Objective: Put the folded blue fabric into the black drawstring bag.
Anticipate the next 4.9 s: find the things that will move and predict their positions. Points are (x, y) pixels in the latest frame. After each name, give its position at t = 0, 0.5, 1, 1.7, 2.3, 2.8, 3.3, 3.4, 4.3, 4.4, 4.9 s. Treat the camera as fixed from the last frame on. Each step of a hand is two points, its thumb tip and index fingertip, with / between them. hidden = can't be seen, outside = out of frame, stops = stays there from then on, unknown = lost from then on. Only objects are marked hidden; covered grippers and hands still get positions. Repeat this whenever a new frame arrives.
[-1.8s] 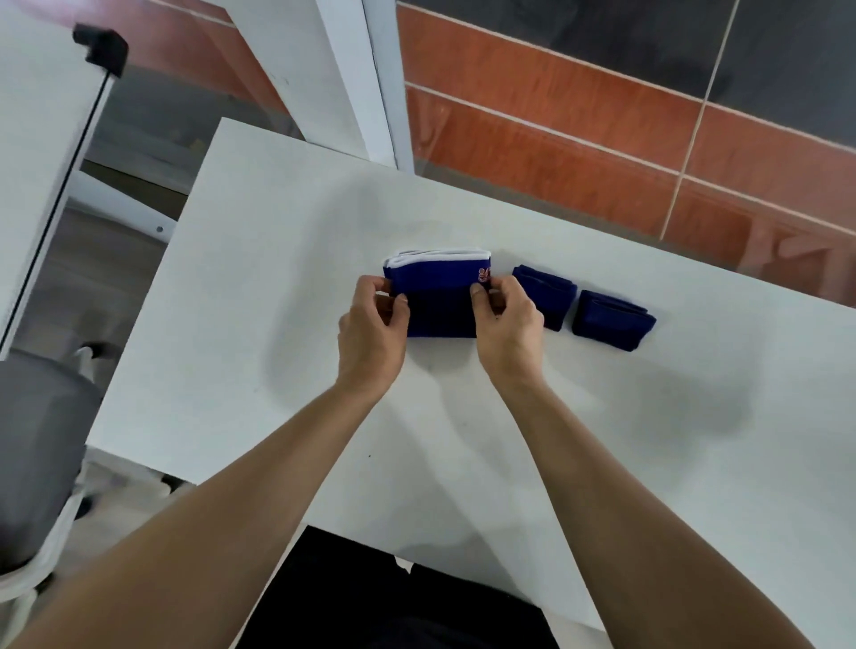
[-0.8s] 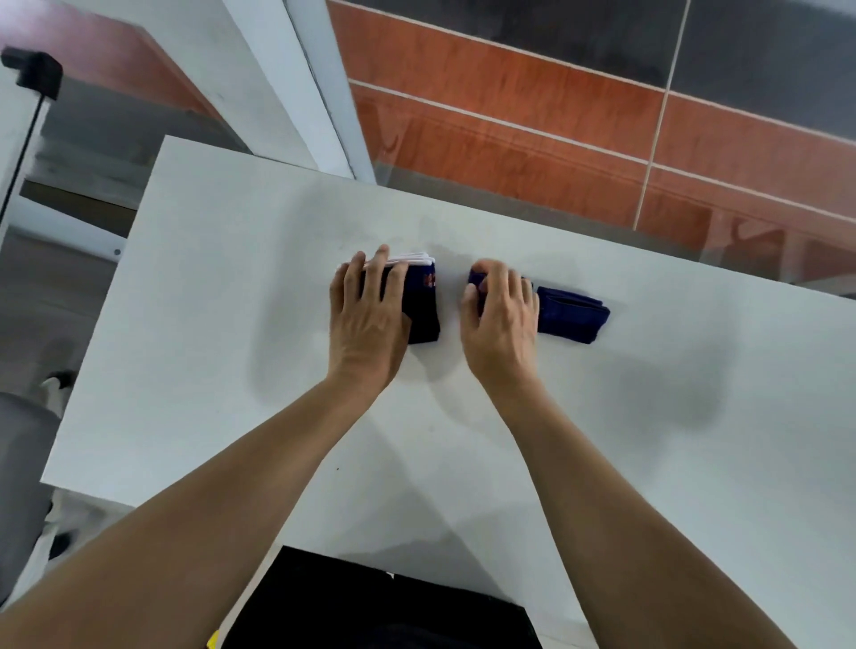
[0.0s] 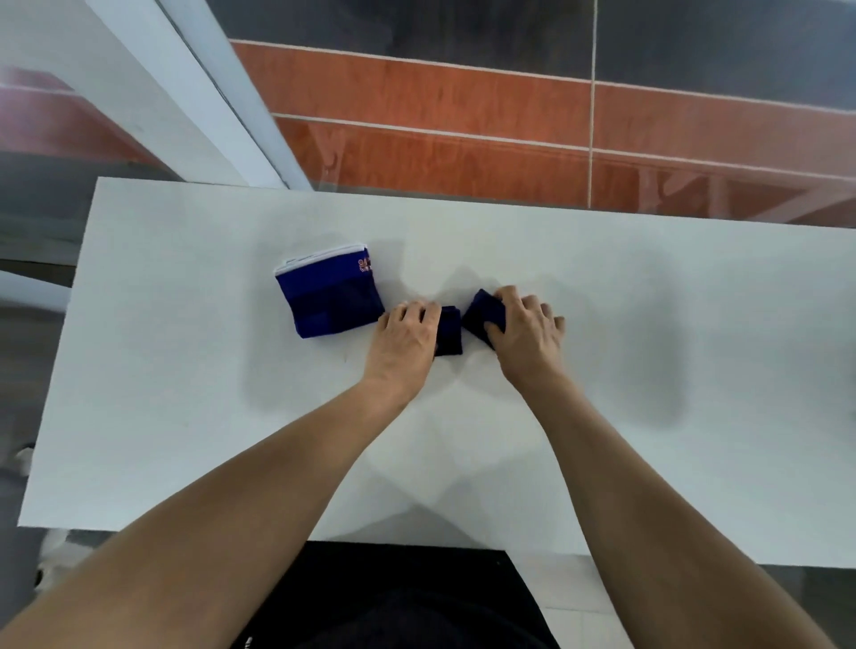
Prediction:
small folded dark blue fabric: (445, 331) (432, 428) (612, 470) outside outside outside outside outside outside stops
small folded dark blue fabric: (487, 316) (490, 417) (735, 505) outside outside outside outside outside outside stops
left hand: (422, 345)/(430, 308) (433, 430)/(418, 385) (595, 459)/(584, 415) outside outside outside outside outside outside outside (569, 562)/(551, 520)
right hand: (492, 321)/(501, 300) (489, 425)/(506, 405) (729, 519)/(759, 501) outside outside outside outside outside outside outside (623, 489)/(596, 444)

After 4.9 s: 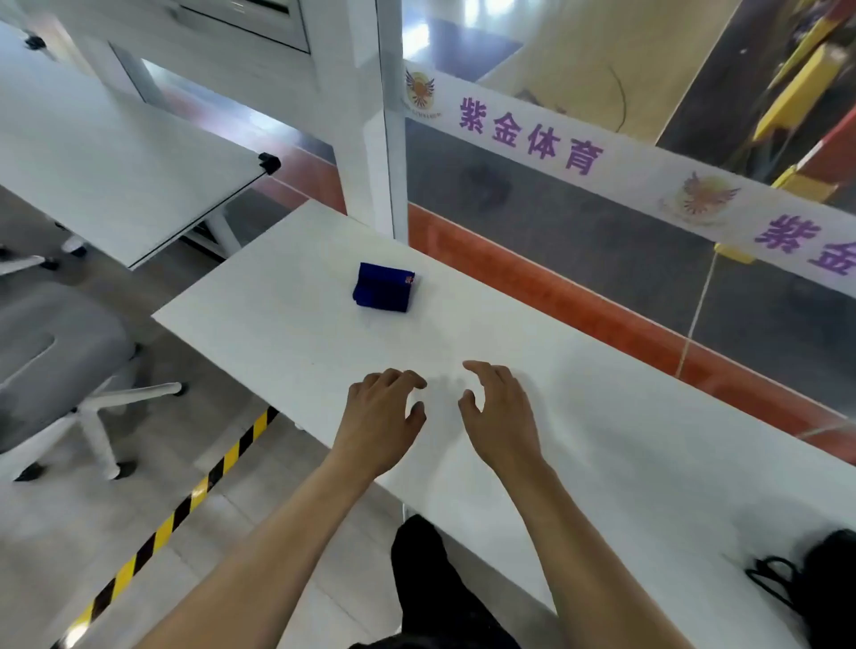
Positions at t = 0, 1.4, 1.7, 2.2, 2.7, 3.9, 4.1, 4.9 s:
folded blue fabric with white trim and red logo: (384, 288) (388, 310) (429, 310) (517, 391) (707, 646) outside outside outside
black drawstring bag: (829, 591) (829, 591) (829, 591) (829, 591) (829, 591) (829, 591) (829, 591) outside
left hand: (415, 396)/(419, 377) (363, 303)/(364, 294) (394, 293)/(399, 284) (496, 370)/(508, 345) (684, 614)/(689, 570) outside outside outside
right hand: (466, 386)/(464, 358) (400, 299)/(402, 303) (437, 301)/(436, 297) (543, 397)/(541, 399) outside outside outside outside

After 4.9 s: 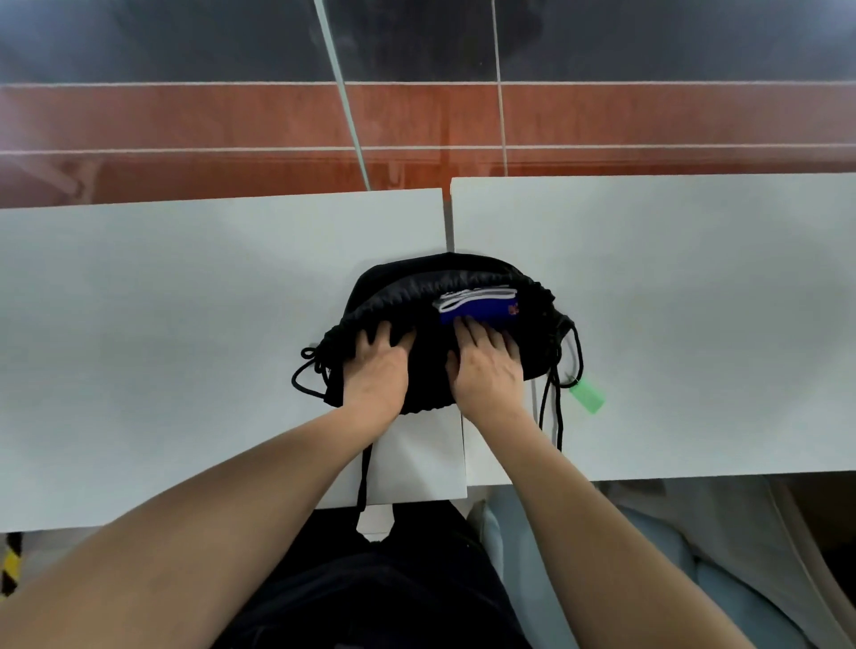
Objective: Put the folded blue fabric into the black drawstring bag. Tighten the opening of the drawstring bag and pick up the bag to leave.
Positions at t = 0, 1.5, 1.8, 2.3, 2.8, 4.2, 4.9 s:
black drawstring bag: (439, 329) (394, 347) (395, 328) (409, 339) (404, 335) (395, 267) (359, 312)
left hand: (397, 364)/(413, 326) (202, 284)/(179, 340) outside/(9, 258) (125, 278)/(125, 270) (291, 309)/(276, 323) (349, 243)/(353, 221) (251, 278)/(252, 283)
right hand: (453, 352)/(460, 320) (599, 291)/(606, 303) (751, 251)/(742, 261) (643, 287)/(640, 285) (452, 325)/(465, 355) (433, 238)/(453, 221) (484, 338)/(470, 345)

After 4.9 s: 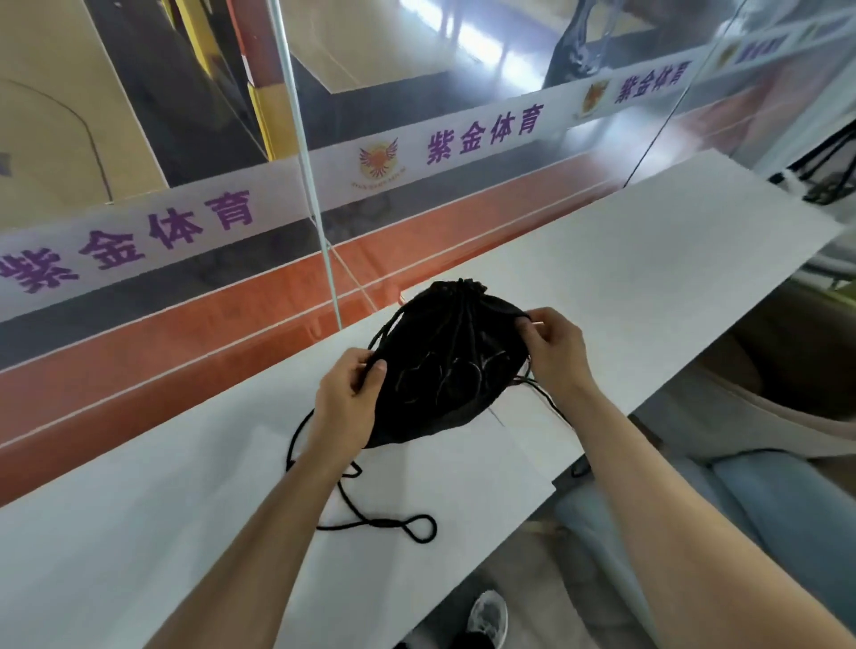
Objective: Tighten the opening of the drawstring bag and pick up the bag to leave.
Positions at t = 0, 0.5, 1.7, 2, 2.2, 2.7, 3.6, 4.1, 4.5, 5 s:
black drawstring bag: (444, 364) outside hidden hidden hidden hidden hidden hidden hidden outside
left hand: (387, 364)/(389, 367) outside unknown
right hand: (532, 326)/(527, 334) outside unknown

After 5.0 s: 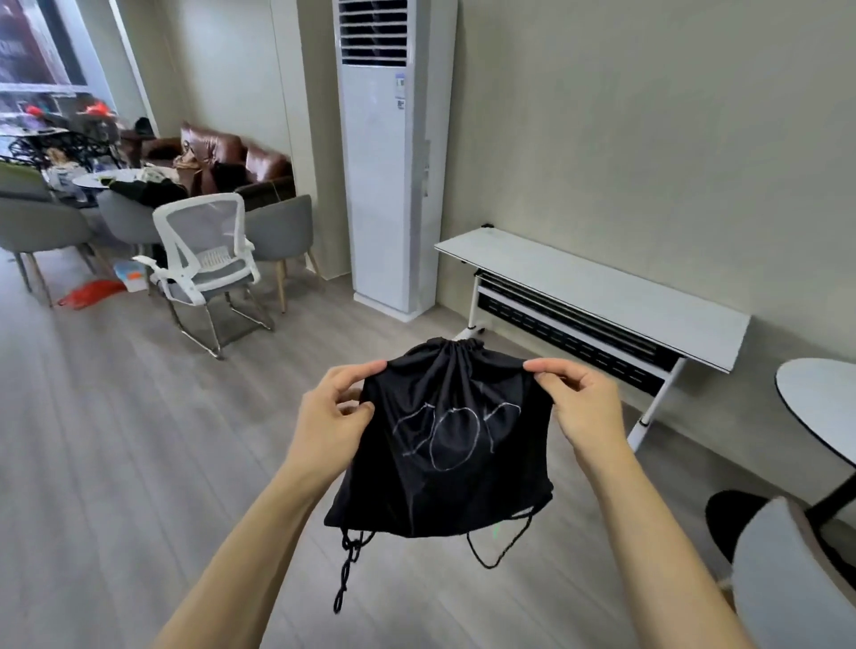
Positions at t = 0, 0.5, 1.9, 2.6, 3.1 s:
black drawstring bag: (448, 440) (454, 255) (524, 166) (519, 193) (513, 229)
left hand: (370, 392)/(391, 354) (420, 232)/(427, 216) (506, 156)/(510, 149) (502, 185)/(507, 179) (500, 220)/(504, 215)
right hand: (536, 364)/(524, 354) (498, 231)/(492, 221) (550, 150)/(548, 144) (542, 186)/(539, 181) (538, 225)/(537, 221)

